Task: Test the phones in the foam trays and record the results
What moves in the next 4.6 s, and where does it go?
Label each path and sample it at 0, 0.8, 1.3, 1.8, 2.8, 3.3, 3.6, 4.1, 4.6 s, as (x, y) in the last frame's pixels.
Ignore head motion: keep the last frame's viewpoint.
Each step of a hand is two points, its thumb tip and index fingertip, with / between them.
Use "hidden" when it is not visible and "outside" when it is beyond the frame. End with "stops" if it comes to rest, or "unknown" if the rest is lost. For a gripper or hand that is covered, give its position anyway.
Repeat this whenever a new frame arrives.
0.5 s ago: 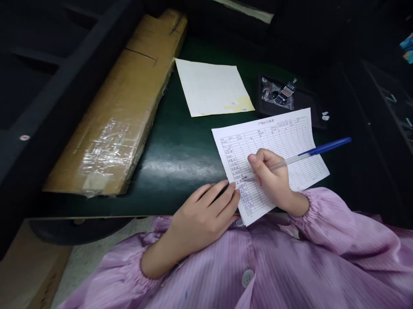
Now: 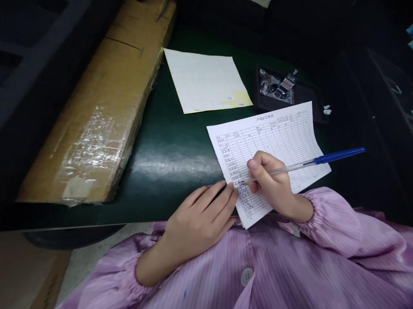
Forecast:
blue-capped ballpoint pen: (298, 166) (294, 156) (340, 165) (320, 168) (295, 173) (295, 175) stops
right hand: (245, 162)/(257, 180) (239, 156)/(256, 172) (288, 142)/(291, 166) unknown

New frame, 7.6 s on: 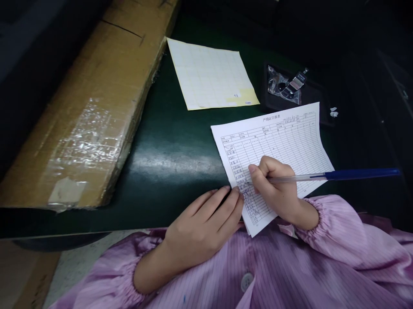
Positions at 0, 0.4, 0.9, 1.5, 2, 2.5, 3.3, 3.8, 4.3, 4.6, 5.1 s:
blue-capped ballpoint pen: (315, 177) (313, 178) (315, 175) (315, 177) (314, 176) (314, 176) (319, 172) (322, 175) (300, 172) (302, 179) (320, 247)
white printed record forms: (274, 158) (274, 158) (274, 158) (274, 158) (274, 158) (274, 158) (274, 158) (285, 167) (286, 172) (282, 173) (280, 181)
left hand: (242, 219)/(243, 199) (241, 218)/(243, 199) (242, 220)/(243, 199) (241, 219)/(243, 199) (241, 218)/(243, 199) (240, 219)/(243, 198) (242, 219)/(242, 199) (232, 223)/(246, 210) (235, 225)/(243, 213) (234, 223)/(242, 211) (216, 231)/(229, 217)
right hand: (249, 168)/(268, 187) (249, 169)/(267, 188) (251, 168)/(269, 187) (251, 168)/(269, 187) (250, 169)/(270, 187) (252, 167)/(271, 186) (255, 162)/(270, 184) (279, 158)/(276, 175) (245, 170)/(263, 190) (247, 171)/(263, 191) (290, 226)/(276, 205)

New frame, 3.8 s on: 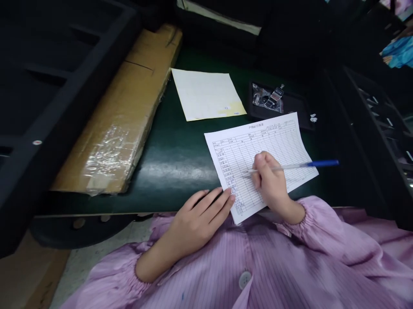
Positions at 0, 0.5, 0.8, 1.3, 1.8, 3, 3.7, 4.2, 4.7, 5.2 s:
blue-capped ballpoint pen: (289, 167) (273, 166) (275, 171) (287, 222) (255, 226) (322, 169) (321, 163) (321, 163) (323, 165) (324, 164)
white printed record forms: (261, 161) (262, 165) (260, 166) (256, 173) (259, 171) (255, 171) (258, 171) (258, 173) (266, 172) (263, 172)
left hand: (222, 211)/(234, 201) (224, 213)/(232, 203) (224, 211)/(231, 202) (210, 218)/(220, 206) (209, 218)/(219, 206) (213, 212)/(223, 204) (209, 211)/(214, 192) (214, 177)/(204, 160) (224, 203)/(218, 156) (226, 196)/(217, 160)
right hand: (255, 154)/(257, 170) (230, 166)/(246, 181) (233, 167)/(246, 183) (266, 208)/(254, 192) (242, 217)/(233, 212) (288, 153)/(289, 164) (282, 152)/(292, 169) (287, 149)/(291, 167) stops

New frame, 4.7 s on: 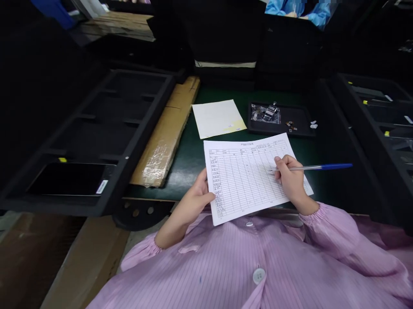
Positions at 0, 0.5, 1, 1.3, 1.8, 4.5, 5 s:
blue-capped ballpoint pen: (308, 168) (308, 167) (314, 168) (342, 187) (334, 187) (212, 115) (212, 115)
white printed record forms: (253, 174) (252, 175) (252, 176) (196, 142) (209, 106) (211, 109) (211, 109)
black foam tray with four phones: (387, 123) (387, 123) (387, 123) (387, 123) (387, 123) (350, 145) (246, 169)
left hand: (220, 196)/(219, 163) (221, 191)/(218, 166) (221, 188)/(213, 164) (153, 167)/(147, 144) (172, 91)/(174, 96) (286, 163)/(292, 165) unknown
right hand: (275, 157)/(283, 171) (275, 156)/(283, 171) (287, 154)/(290, 171) (321, 156)/(312, 168) (305, 155)/(298, 169) outside (351, 201)/(316, 190)

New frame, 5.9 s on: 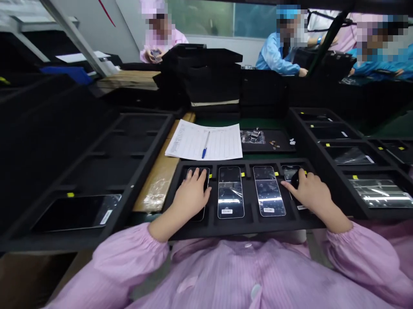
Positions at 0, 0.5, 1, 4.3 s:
left hand: (207, 188)/(203, 172) (231, 186)/(228, 168) (241, 183)/(239, 168) (179, 191)/(182, 180)
right hand: (284, 183)/(302, 172) (259, 189)/(278, 172) (252, 183)/(271, 166) (286, 186)/(275, 176)

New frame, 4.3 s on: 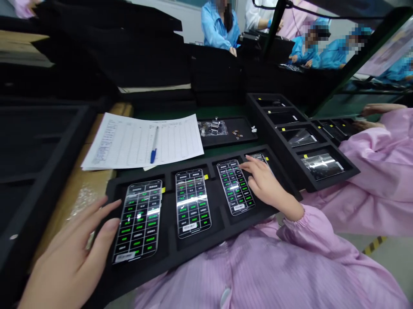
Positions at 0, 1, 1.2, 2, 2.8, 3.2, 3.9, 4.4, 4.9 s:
left hand: (112, 222)/(119, 202) (106, 230)/(114, 212) (114, 227)/(119, 209) (113, 228)/(116, 211) (123, 246)/(142, 229) (158, 230)/(181, 206) (124, 206)/(138, 188) (145, 214)/(158, 195) (135, 214)/(146, 195)
right hand: (252, 178)/(240, 170) (253, 198)/(249, 184) (250, 203)/(242, 196) (251, 194)/(243, 184) (252, 205)/(241, 201) (276, 183)/(268, 179) (237, 184)/(224, 175) (211, 192)/(196, 183) (212, 200)/(195, 191)

